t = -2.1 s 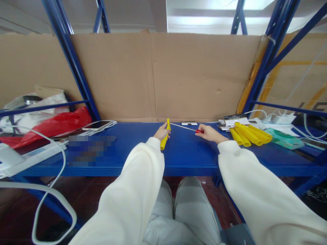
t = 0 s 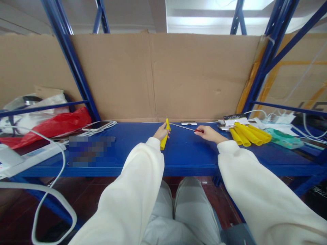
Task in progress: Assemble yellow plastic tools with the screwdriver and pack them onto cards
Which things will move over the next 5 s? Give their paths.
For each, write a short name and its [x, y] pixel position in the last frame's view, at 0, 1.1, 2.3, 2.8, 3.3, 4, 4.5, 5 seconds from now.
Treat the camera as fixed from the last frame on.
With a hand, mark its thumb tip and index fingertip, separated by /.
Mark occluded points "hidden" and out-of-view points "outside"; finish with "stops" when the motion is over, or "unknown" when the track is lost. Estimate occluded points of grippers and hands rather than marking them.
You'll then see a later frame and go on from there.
red-handled screwdriver: [195, 131] [196, 132] [200, 133] [196, 129] [205, 132] stops
black and white packaging card: [189, 124] [189, 124] [189, 124] [189, 124] [188, 125] [181, 117] stops
left hand: [168, 130]/[166, 122] [171, 130]/[168, 123] [175, 135]/[173, 130] [171, 129]/[170, 127] [165, 126]/[167, 123] [164, 124]/[166, 124] [173, 133]/[166, 134] [168, 126]/[166, 131]
right hand: [194, 132]/[196, 133] [194, 132]/[196, 135] [202, 134]/[201, 134] [195, 127]/[196, 126] [192, 125]/[194, 123] [182, 119]/[189, 114] [180, 122]/[188, 120] [181, 122]/[188, 121]

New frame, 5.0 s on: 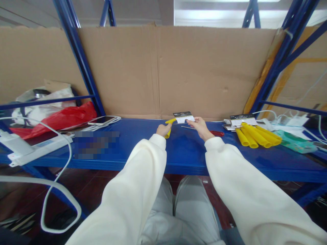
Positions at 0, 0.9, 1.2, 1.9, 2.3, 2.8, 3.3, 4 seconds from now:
yellow plastic T-shaped scraper: [169, 127] [161, 123] [164, 121] [177, 127] [179, 129] [188, 135] [187, 136] [191, 141]
black and white packaging card: [184, 117] [178, 122] [176, 122] [176, 122] [176, 122] [177, 121] [175, 124] [176, 127]
left hand: [171, 124]/[170, 128] [160, 120]/[161, 117] [171, 118]/[170, 115] [171, 115]/[172, 117] [169, 118]/[170, 117] [165, 113]/[171, 119] [174, 124]/[171, 120] [171, 125]/[170, 121]
right hand: [184, 120]/[192, 119] [180, 124]/[187, 121] [180, 125]/[186, 122] [181, 123]/[187, 123] [180, 122]/[187, 123] [182, 119]/[189, 123] [182, 122]/[188, 123] [180, 134]/[176, 130]

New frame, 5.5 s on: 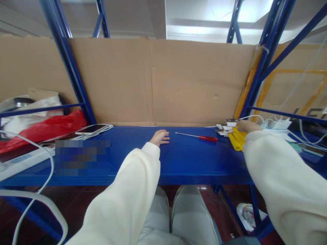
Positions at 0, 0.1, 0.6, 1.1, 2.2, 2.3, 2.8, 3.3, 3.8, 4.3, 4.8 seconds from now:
yellow plastic T-shaped scraper: hidden hidden [247, 136] [247, 136] [241, 130] [241, 130] [225, 116] [178, 129] [179, 131] [180, 132] [180, 138]
black and white packaging card: [232, 122] [233, 123] [238, 123] [238, 123] [235, 123] [235, 123] [218, 111] [172, 125] stops
left hand: [168, 133]/[167, 130] [168, 133]/[168, 131] [174, 139]/[173, 144] [173, 139]/[173, 144] [174, 140]/[173, 144] [174, 140]/[173, 145] [173, 135]/[174, 134] [169, 129]/[165, 127] [166, 129]/[162, 126] [174, 130]/[172, 128] [170, 125]/[173, 127]
right hand: [237, 128]/[237, 127] [236, 128]/[236, 126] [213, 128]/[210, 126] [212, 132]/[208, 132] [240, 129]/[245, 126] [241, 129]/[245, 127] [225, 119]/[225, 115] [180, 131]/[177, 128] [179, 132]/[176, 127] [179, 132]/[176, 127] [174, 132]/[174, 125]

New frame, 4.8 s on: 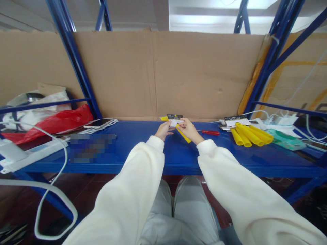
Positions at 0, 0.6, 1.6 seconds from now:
left hand: [173, 119]/[175, 121] [169, 119]/[172, 120] [164, 113]/[173, 116]
right hand: [176, 127]/[177, 119] [183, 122]/[183, 119] [179, 124]/[181, 126]

